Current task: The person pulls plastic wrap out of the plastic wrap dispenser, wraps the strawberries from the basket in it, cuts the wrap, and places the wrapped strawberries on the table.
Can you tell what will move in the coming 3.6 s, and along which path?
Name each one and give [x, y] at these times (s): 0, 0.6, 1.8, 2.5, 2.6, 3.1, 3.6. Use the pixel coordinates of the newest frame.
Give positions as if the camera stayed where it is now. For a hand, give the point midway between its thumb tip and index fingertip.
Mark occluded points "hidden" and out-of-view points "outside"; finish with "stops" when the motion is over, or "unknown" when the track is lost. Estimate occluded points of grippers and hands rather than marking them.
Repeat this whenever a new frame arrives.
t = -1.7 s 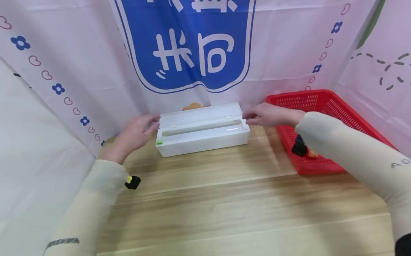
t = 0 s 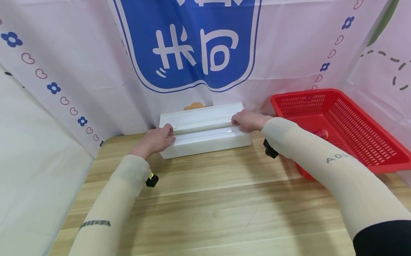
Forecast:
clear plastic wrap sheet: [204, 133] [204, 132] [203, 123] [201, 112] [201, 110] [200, 101] [199, 94]
left hand: [169, 134] [168, 137] [160, 117] [153, 95] [153, 91] [146, 72] [138, 55]
right hand: [231, 126] [229, 122] [233, 109] [235, 89] [235, 85] [234, 63] [234, 43]

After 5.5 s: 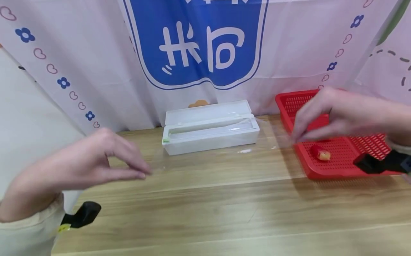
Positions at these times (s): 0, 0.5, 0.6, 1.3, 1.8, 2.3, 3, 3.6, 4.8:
clear plastic wrap sheet: [215, 148] [219, 184] [220, 186] [218, 184] stops
left hand: [143, 176] [158, 234] [159, 238] [173, 236] [172, 237] [171, 235] [174, 229] stops
right hand: [291, 144] [286, 212] [285, 218] [273, 219] [268, 217] [268, 221] [266, 215] [270, 220] [305, 149]

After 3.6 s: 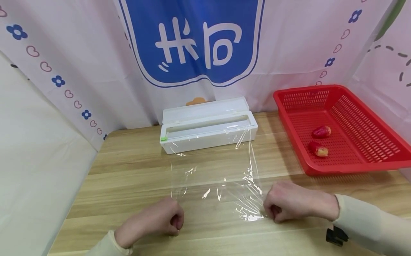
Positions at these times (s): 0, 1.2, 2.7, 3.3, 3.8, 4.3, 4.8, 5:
red strawberry with yellowish end: [318, 149] [318, 149] [317, 149] [318, 147] [315, 130] [280, 137] [242, 169] [232, 177]
right hand: [269, 217] [303, 146] [307, 149] [307, 146] [303, 133] [270, 139] [233, 171] [223, 180]

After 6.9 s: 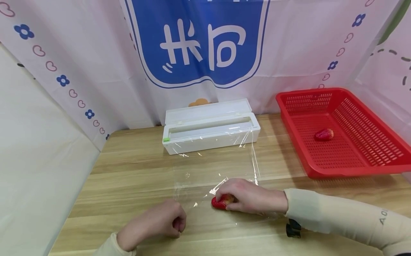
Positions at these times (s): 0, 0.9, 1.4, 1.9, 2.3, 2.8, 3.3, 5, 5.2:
clear plastic wrap sheet: [213, 178] [213, 176] [212, 173] [210, 173] [211, 172] [214, 169] [214, 169] [221, 170] [221, 170]
left hand: [172, 231] [179, 210] [177, 197] [170, 196] [178, 188] [215, 202] [216, 201] [223, 200] [223, 200]
right hand: [216, 204] [212, 207] [215, 204] [215, 200] [216, 198] [217, 193] [218, 191] [252, 198] [251, 196]

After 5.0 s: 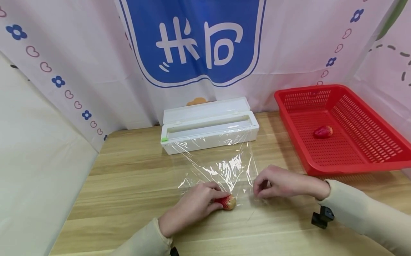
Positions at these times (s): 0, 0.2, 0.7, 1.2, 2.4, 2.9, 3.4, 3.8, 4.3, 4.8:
clear plastic wrap sheet: [220, 169] [219, 170] [219, 170] [218, 169] [216, 164] [214, 161] [215, 161] [214, 159] stops
red strawberry with yellowish end: [225, 202] [226, 202] [225, 202] [224, 201] [225, 193] [222, 190] [221, 187] [221, 186] [220, 181] [218, 175]
left hand: [222, 200] [222, 200] [222, 200] [221, 199] [216, 191] [217, 190] [214, 184] [216, 185] [213, 181] [212, 177]
right hand: [251, 198] [250, 195] [245, 192] [227, 209] [222, 193] [222, 184] [221, 186] [220, 181] [219, 179] [217, 175]

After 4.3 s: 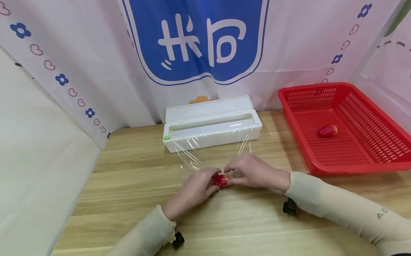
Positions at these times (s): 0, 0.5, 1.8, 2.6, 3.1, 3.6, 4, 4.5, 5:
clear plastic wrap sheet: [215, 156] [214, 155] [212, 149] [211, 147] [202, 157] [202, 157] [202, 158] stops
red strawberry with yellowish end: [222, 180] [220, 174] [217, 165] [213, 160] stops
left hand: [215, 180] [213, 176] [211, 166] [207, 160] [176, 146] [168, 143] stops
right hand: [220, 178] [218, 174] [215, 162] [209, 160] [210, 161] [210, 161] [210, 161] [207, 157] [180, 141]

